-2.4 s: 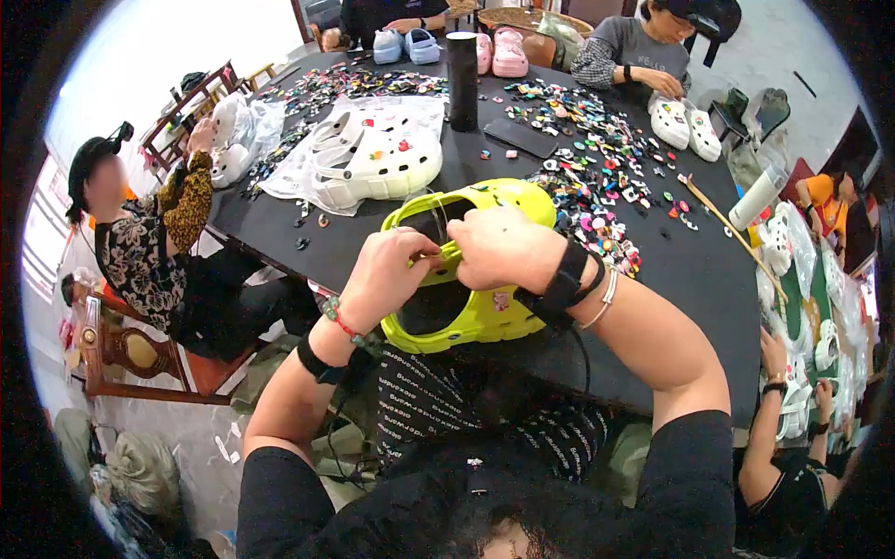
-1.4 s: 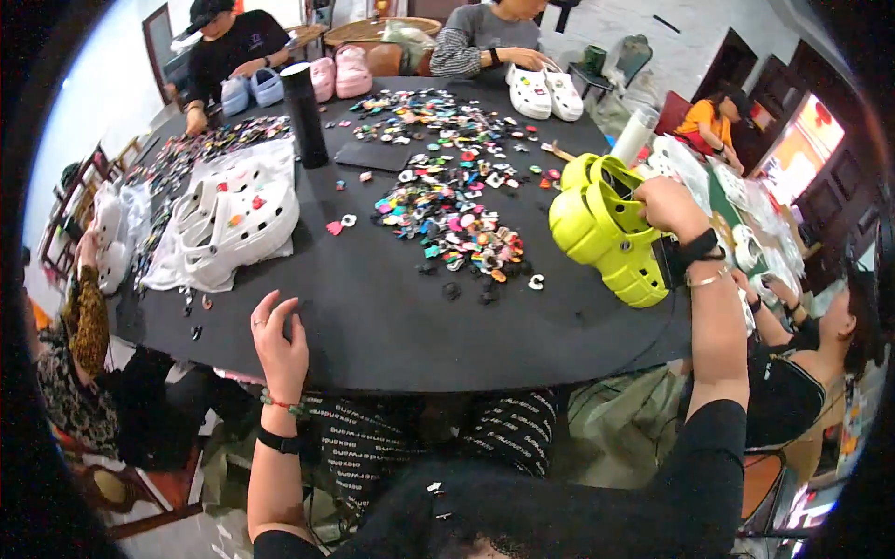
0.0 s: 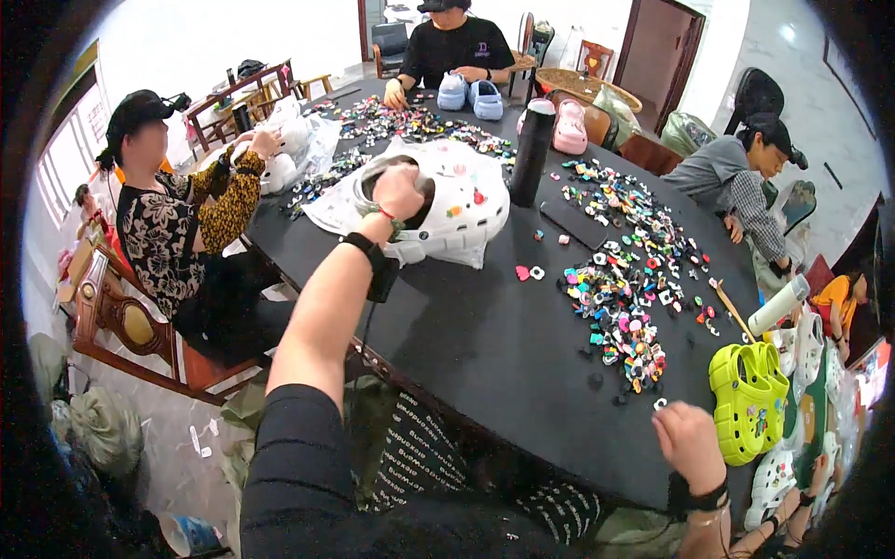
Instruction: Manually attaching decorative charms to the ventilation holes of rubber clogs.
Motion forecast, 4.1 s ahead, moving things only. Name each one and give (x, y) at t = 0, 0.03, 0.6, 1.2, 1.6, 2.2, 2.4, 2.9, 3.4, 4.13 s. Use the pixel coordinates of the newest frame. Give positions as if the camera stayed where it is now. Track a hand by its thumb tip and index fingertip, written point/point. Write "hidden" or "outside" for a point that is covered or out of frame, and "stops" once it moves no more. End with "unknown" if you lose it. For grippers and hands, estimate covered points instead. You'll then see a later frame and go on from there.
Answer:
pair of white clogs with charms: (441, 203) (439, 197) (281, 316) (339, 357) (373, 360) (391, 355) (397, 353) (397, 360) (395, 356) (402, 357)
translucent plastic bag: (343, 207) (343, 207) (343, 207) (397, 209) (603, 172) hidden hidden (848, 380) hidden hidden
left hand: (417, 186)/(410, 184) (409, 186)/(401, 183) (256, 329)/(248, 299) (306, 369)/(306, 346) (330, 361)/(339, 338) (352, 335)/(367, 318) (360, 342)/(352, 328) (368, 350)/(357, 325) (348, 306)/(384, 290) (385, 270)/(400, 285)
right hand: (658, 424)/(662, 421) (648, 417)/(652, 413) (412, 304)/(400, 271) (462, 268)/(462, 231) (770, 247)/(795, 188) unknown

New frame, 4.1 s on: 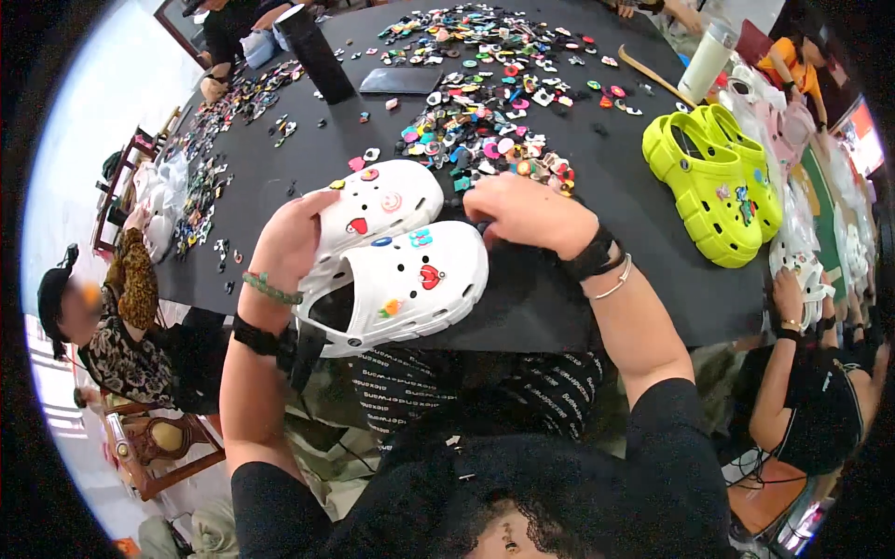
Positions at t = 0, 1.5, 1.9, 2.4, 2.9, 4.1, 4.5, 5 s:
pair of white clogs with charms: (392, 254) (374, 253) (373, 253) (376, 255) (373, 257) (380, 256) (381, 258) (377, 249)
red and yellow charm: hidden (318, 215) (328, 217) (326, 225) (345, 222) (314, 232) (321, 233) (330, 195)
left hand: (334, 189)/(352, 194) (355, 201)/(367, 196) (360, 206)/(369, 194) (366, 219)/(377, 205) (363, 222)/(374, 199) (372, 223)/(381, 212) (370, 216)/(379, 206) (355, 189)/(366, 229)
right hand: (490, 233)/(483, 215) (379, 199)/(377, 188) (391, 202)/(386, 190) (389, 206)/(329, 161) (397, 208)/(353, 171) (387, 222)/(327, 163) (385, 211)/(330, 176) (498, 170)/(488, 148)

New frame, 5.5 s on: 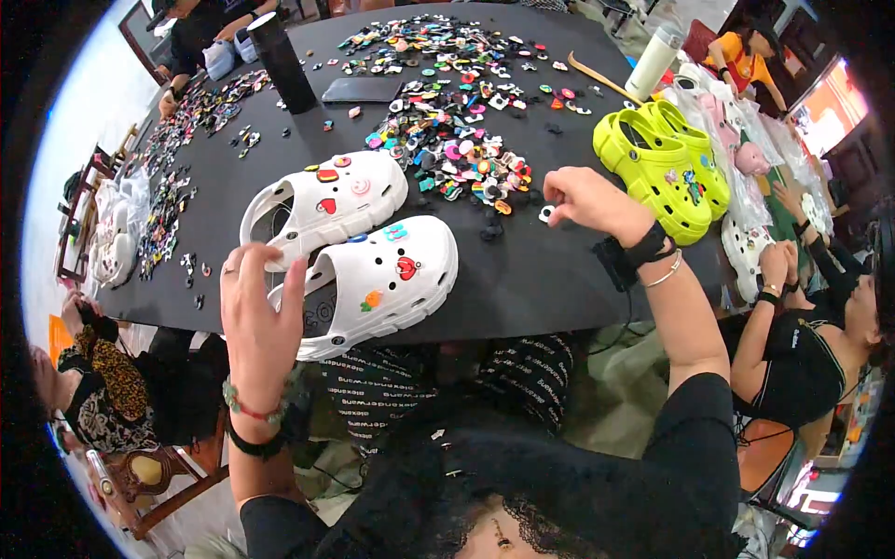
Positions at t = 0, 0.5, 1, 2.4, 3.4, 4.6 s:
pair of white clogs with charms: (357, 245) (352, 249) (343, 253) (333, 257) (335, 250) (349, 269)
small yellow charm with white back: (547, 214) (540, 193) (435, 235) (381, 279) (389, 265) hidden
left hand: (299, 263)/(280, 249) (329, 234)/(356, 225) (371, 268)/(378, 255) (378, 289)/(386, 273) (369, 271)/(382, 273) (243, 325)/(235, 301)
right hand: (549, 223)/(555, 199) (537, 193)/(533, 195) (439, 241)/(436, 230) (399, 260)/(331, 210) (422, 223)/(408, 191) (346, 240)/(342, 233)

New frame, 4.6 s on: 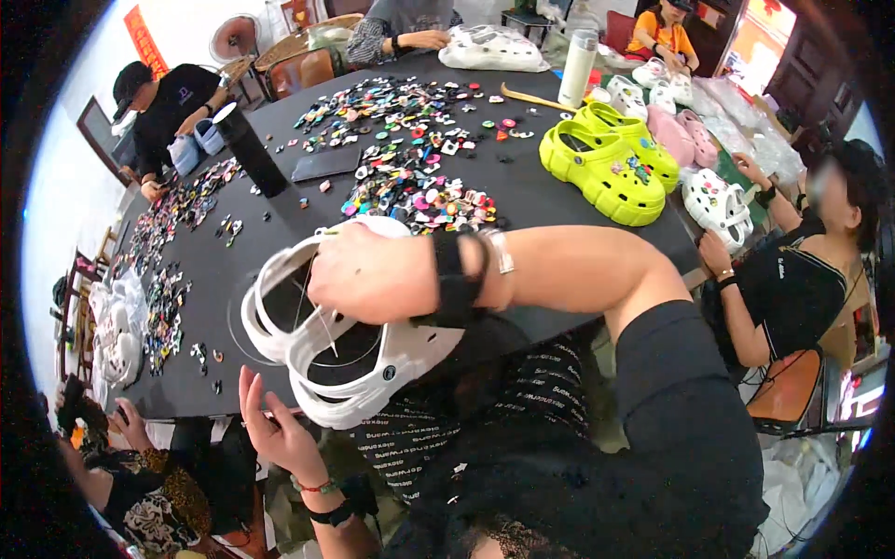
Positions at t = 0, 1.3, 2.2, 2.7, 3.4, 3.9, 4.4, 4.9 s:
pair of white clogs with charms: (357, 321) (636, 132) (625, 133) stops
green woven sack: (279, 467) (279, 467) (279, 467) (310, 549) (308, 523) (324, 492) stops
left hand: (268, 396)/(256, 375) (332, 336)/(332, 326) (334, 338)/(332, 323) (322, 506)/(313, 503) (403, 470)/(398, 472) (384, 463)/(380, 465) unknown
right hand: (348, 298)/(343, 293) (653, 90)/(673, 105) (383, 286)/(360, 253) (402, 325)/(354, 302) (406, 337)/(363, 303) (402, 353)/(365, 314) (392, 357)/(354, 320) (400, 343)/(358, 312)

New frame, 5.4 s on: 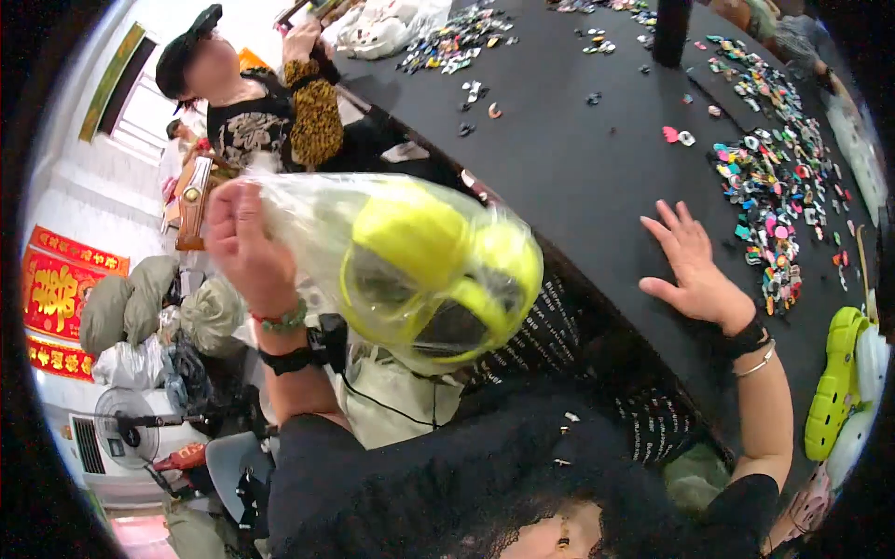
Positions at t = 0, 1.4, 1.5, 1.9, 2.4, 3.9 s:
pair of lime green clogs: (436, 273) (652, 221) (652, 221) (652, 221) (652, 221) (667, 241)
clear plastic bag: (399, 259) (668, 246) (670, 250) (662, 246) (652, 245) (676, 285)
white clogs in a clear bag: hidden (495, 38) (482, 51) (484, 54) (490, 63) (522, 105)
left hand: (242, 190)/(246, 186) (477, 61)/(475, 44) (449, 68)/(441, 54) (437, 73)/(411, 64) (467, 40)/(477, 45) (609, 198)/(605, 163)
right hand: (647, 284)/(649, 218) (637, 390)/(646, 340) (646, 401)/(646, 364) (746, 319)/(766, 273) (744, 280)/(762, 235) (780, 311)/(775, 314)

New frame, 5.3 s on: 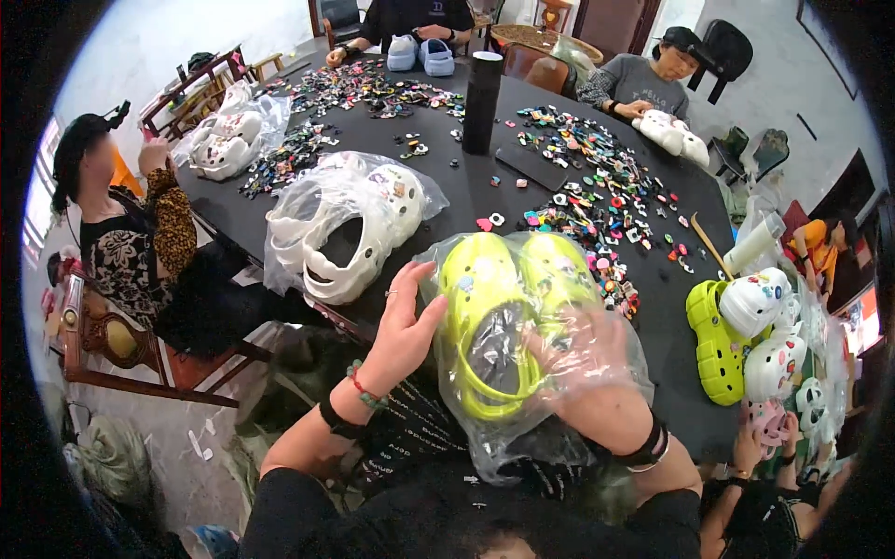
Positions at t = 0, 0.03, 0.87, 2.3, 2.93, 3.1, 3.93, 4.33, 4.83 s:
pair of lime green clogs: (515, 319) (513, 319) (529, 368) (484, 288) (562, 277) (562, 277) (496, 298) stops
clear plastic bag: (529, 352) (527, 352) (531, 368) (226, 182) (429, 260) (623, 233) (815, 290) hidden hidden
left hand: (442, 302)/(431, 268) (441, 299)/(431, 265) (464, 235)/(461, 239) (96, 243)/(80, 225) (339, 323)/(344, 294) (415, 307)/(417, 251) (442, 302)/(432, 274) (460, 256)/(462, 259) (489, 290)/(494, 275)
right hand: (539, 388)/(534, 332) (537, 395)/(532, 340) (591, 413)/(581, 389) (449, 352)/(441, 303) (645, 327)/(643, 298) (793, 292)/(788, 270) (809, 313)/(820, 308) (710, 282)/(709, 266) (565, 305)/(574, 255)

